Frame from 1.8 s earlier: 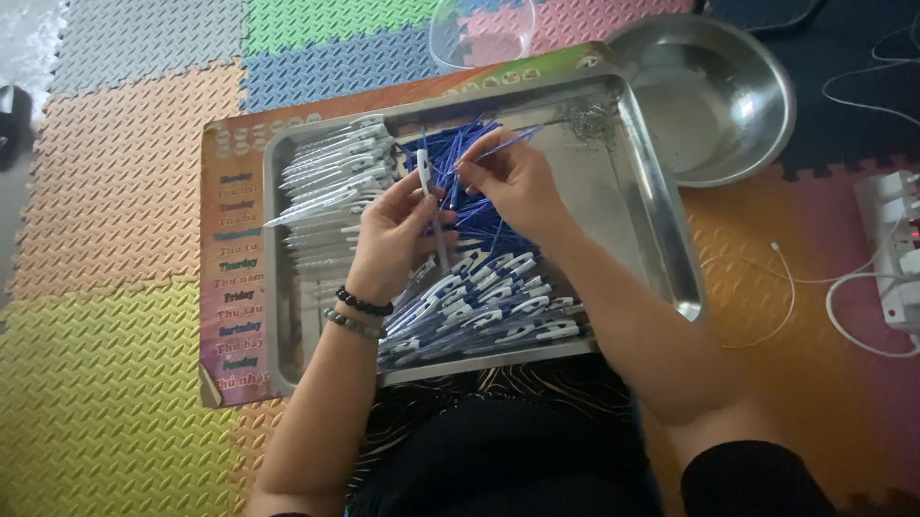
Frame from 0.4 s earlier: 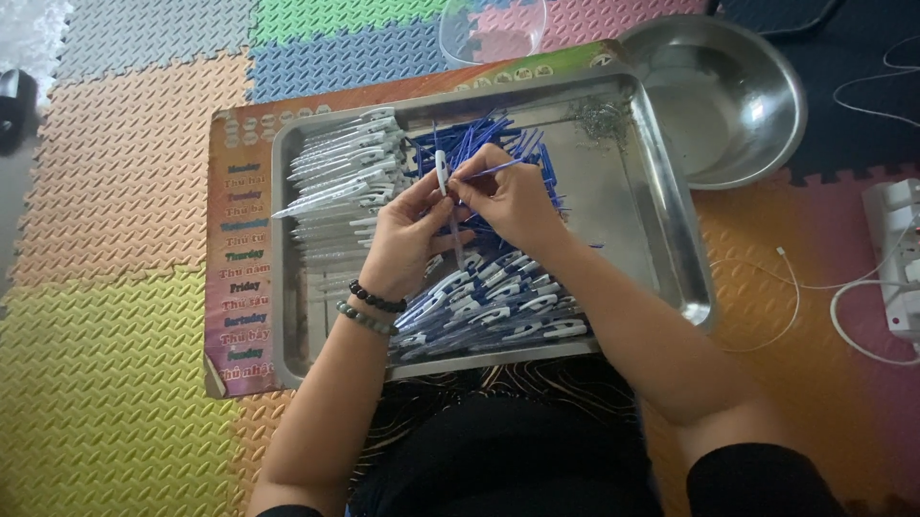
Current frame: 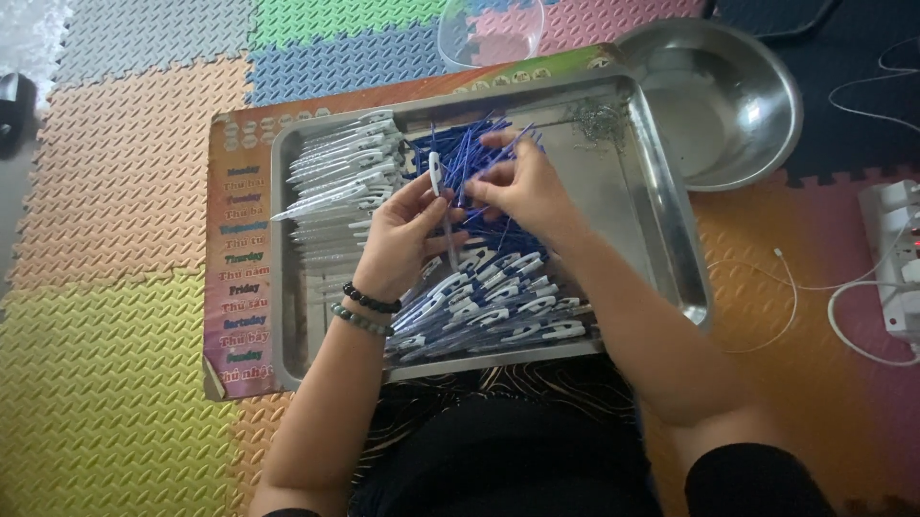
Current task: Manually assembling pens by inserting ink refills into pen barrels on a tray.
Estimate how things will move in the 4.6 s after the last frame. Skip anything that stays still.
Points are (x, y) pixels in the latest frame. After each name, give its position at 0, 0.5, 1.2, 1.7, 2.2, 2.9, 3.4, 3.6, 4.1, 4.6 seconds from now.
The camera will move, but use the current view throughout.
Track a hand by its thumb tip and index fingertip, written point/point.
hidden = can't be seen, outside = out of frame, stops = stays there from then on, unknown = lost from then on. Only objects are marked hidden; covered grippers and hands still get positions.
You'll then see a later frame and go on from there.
clear pen barrel with white clip: (444, 210) (467, 230) (468, 236) (459, 237) (424, 223) (410, 229) (401, 224) (402, 225) hidden hidden
blue ink refill: hidden hidden hidden hidden hidden (464, 185) (516, 136) (629, 85) (620, 85) (610, 79)
left hand: (441, 202)/(437, 171) (463, 230)/(471, 195) (462, 235)/(475, 204) (459, 226)/(460, 177) (430, 198)/(444, 190) (420, 198)/(438, 188) (410, 194)/(424, 183) (412, 198)/(427, 181) (325, 182)/(325, 160) (372, 190)/(347, 158)
right hand: (473, 189)/(488, 147) (476, 150)/(485, 176) (502, 139)/(492, 127) (490, 137)/(486, 128) (460, 185)/(449, 186) (492, 156)/(481, 164) (546, 112)/(523, 121) (632, 81)/(622, 78) (638, 74)/(627, 72) (606, 77)/(596, 79)

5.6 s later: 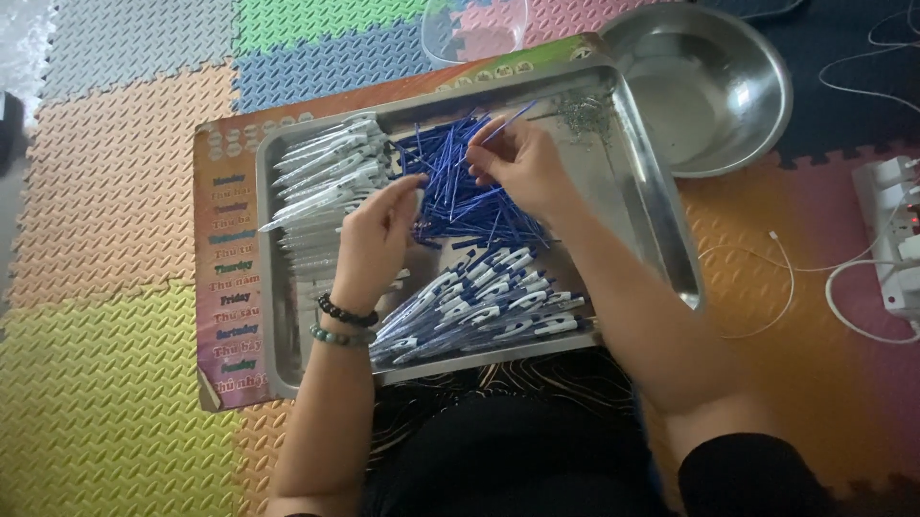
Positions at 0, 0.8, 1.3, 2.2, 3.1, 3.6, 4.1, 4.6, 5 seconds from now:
clear pen barrel with white clip: (414, 213) (424, 220) (430, 220) (431, 221) (448, 233) (447, 238) (423, 228) (390, 205) (365, 204)
blue ink refill: (496, 131) (480, 151) (476, 169) (466, 183) hidden hidden hidden hidden hidden
left hand: (409, 200)/(420, 179) (414, 201)/(419, 182) (420, 206)/(425, 180) (424, 204)/(426, 180) (445, 222)/(455, 195) (441, 226)/(453, 197) (423, 204)/(433, 186) (402, 191)/(417, 198) (378, 183)/(394, 187)
right hand: (466, 150)/(475, 147) (449, 170)/(455, 162) (438, 195)/(446, 181) (438, 204)/(439, 192) (458, 155)/(468, 172) (496, 133)/(491, 114) (465, 147)/(450, 155) (447, 183)/(439, 198) (468, 147)/(470, 145)

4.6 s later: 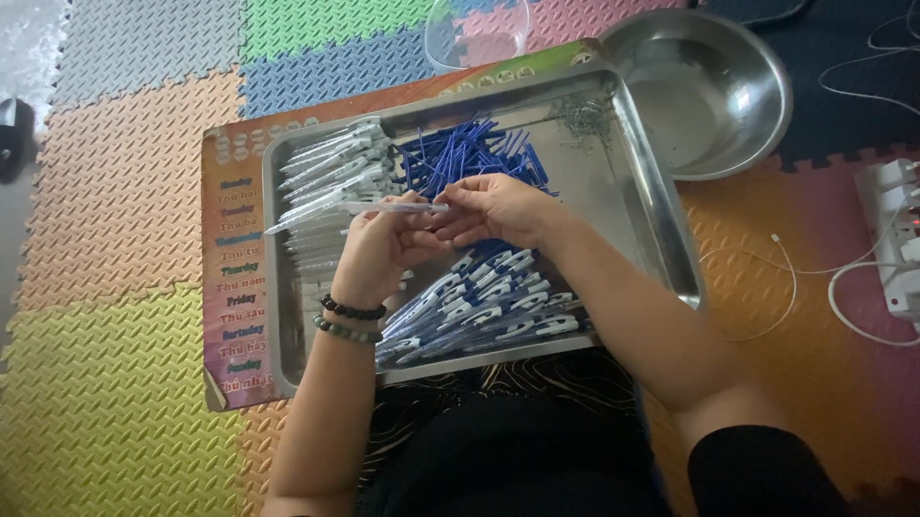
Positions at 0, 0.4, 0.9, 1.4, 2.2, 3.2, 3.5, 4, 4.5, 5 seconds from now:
clear pen barrel with white clip: (394, 208) (370, 208) (370, 210) hidden hidden hidden hidden hidden hidden hidden
clear pen barrel with white clip: hidden hidden hidden hidden hidden hidden hidden (425, 247) (429, 230) (431, 228)
blue ink refill: hidden (450, 176) (443, 179) (585, 92) (629, 84) (553, 93) (550, 94) (517, 115) (468, 164) (475, 178)
left hand: (406, 194)/(420, 201) (383, 187)/(398, 190) (380, 191)/(396, 193) (293, 176)/(249, 156) (334, 178)/(340, 166) (442, 289)/(441, 279) (425, 314)/(419, 289) (411, 209)/(416, 196) (417, 202)/(421, 176) (416, 204)/(419, 175)
right hand: (450, 187)/(442, 202) (471, 152)/(472, 150) (465, 165)/(454, 169) (571, 90)/(572, 89) (619, 85)/(616, 90) (538, 99)/(539, 100) (531, 103)/(533, 110) (502, 120)/(502, 121) (437, 195)/(441, 181) (433, 200)/(435, 191)

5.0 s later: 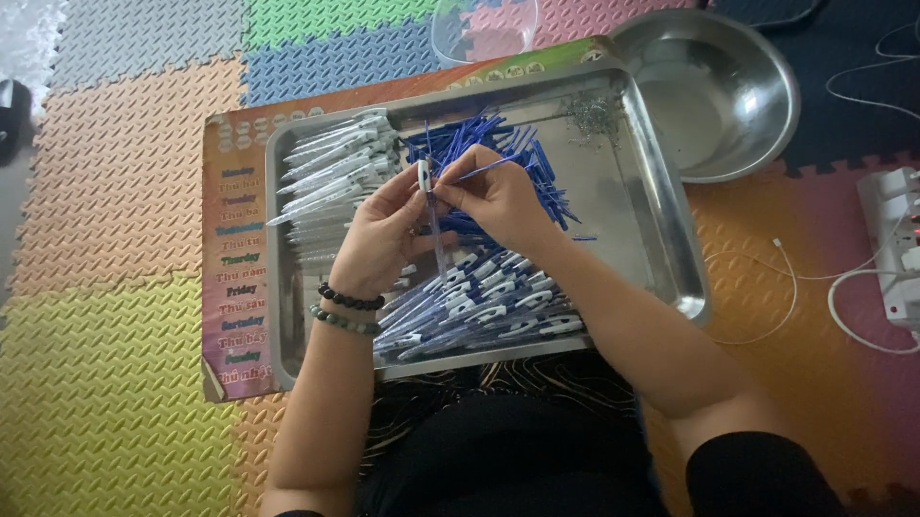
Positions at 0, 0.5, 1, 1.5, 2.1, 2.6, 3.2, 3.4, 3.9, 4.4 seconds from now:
clear pen barrel with white clip: (434, 220) (436, 220) (437, 221) (435, 225) (451, 234) (451, 241) stops
left hand: (421, 195)/(424, 166) (422, 198)/(424, 169) (427, 197)/(427, 170) (428, 200)/(429, 176) (444, 215)/(453, 190) (444, 220)/(456, 195) (444, 219)/(453, 197) (443, 218)/(452, 197) (447, 219)/(454, 194) (449, 222)/(456, 198)
right hand: (438, 191)/(441, 182) (436, 200)/(441, 187) (442, 197)/(444, 186) (473, 175)/(495, 130) (459, 160)/(466, 176) (473, 146)/(461, 146) (458, 165)/(469, 166) (458, 162)/(472, 168) (460, 163)/(466, 167) (463, 160)/(465, 164)

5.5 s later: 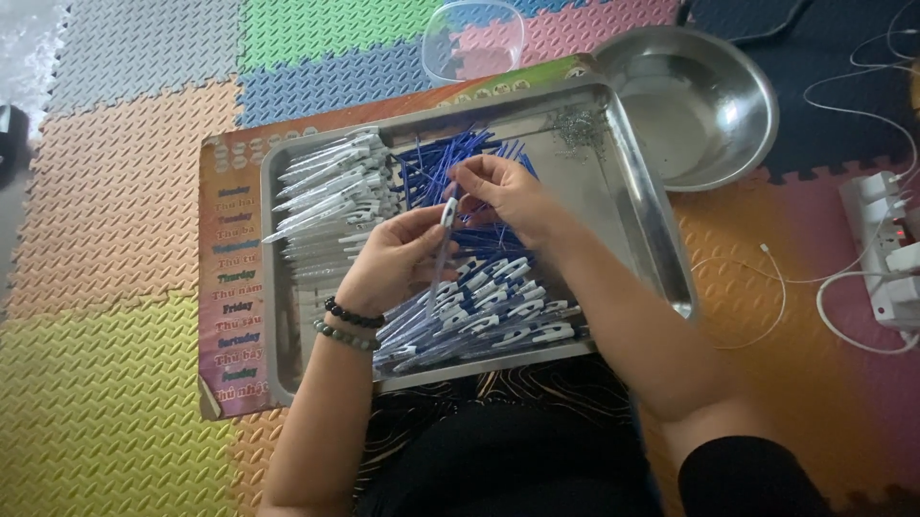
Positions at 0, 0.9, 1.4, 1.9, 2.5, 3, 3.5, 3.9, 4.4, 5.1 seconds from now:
right hand: (454, 168)/(452, 175) (459, 177)/(452, 173) (463, 171)/(455, 172) (459, 178)/(457, 180) (468, 176)/(454, 148) (457, 184)/(460, 163) (459, 187)/(454, 173) (453, 186)/(455, 177) (460, 186)/(456, 172) (461, 186)/(455, 173)

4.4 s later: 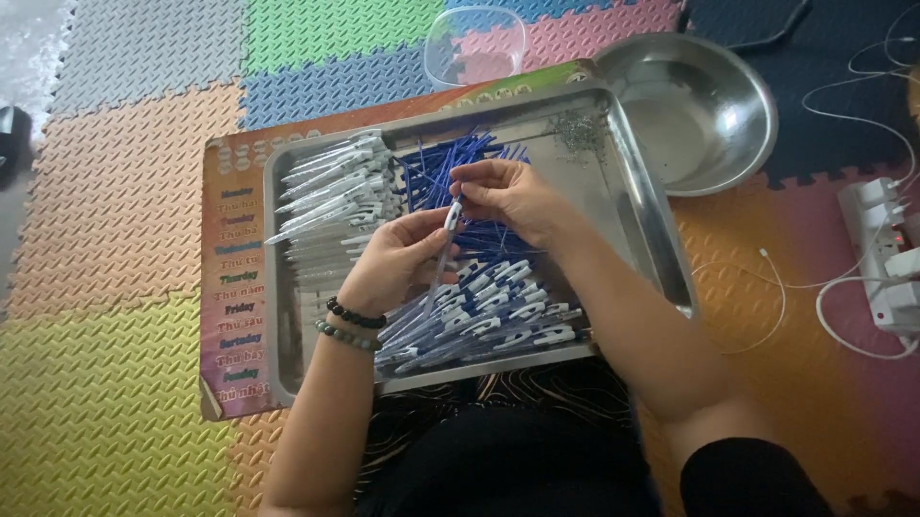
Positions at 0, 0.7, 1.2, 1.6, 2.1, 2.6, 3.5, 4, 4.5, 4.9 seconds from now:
clear pen barrel with white clip: (441, 256) (439, 256) (442, 257) (441, 256) (440, 256) (445, 257) (441, 260) (412, 223) (378, 238) (358, 248)
left hand: (443, 236)/(449, 214) (441, 234)/(447, 214) (442, 235)/(448, 215) (442, 235)/(447, 213) (441, 234)/(447, 214) (445, 239)/(449, 216) (444, 233)/(445, 203) (412, 208)/(425, 210) (398, 209)/(411, 206) (368, 199)/(377, 177)
right hand: (460, 187)/(456, 173) (461, 187)/(455, 174) (452, 185)/(462, 184) (449, 182)/(451, 188) (455, 184)/(453, 186) (453, 187)/(468, 194) (454, 170)/(486, 167) (454, 186)/(433, 205) (483, 161)/(472, 160) (488, 152)/(474, 156)

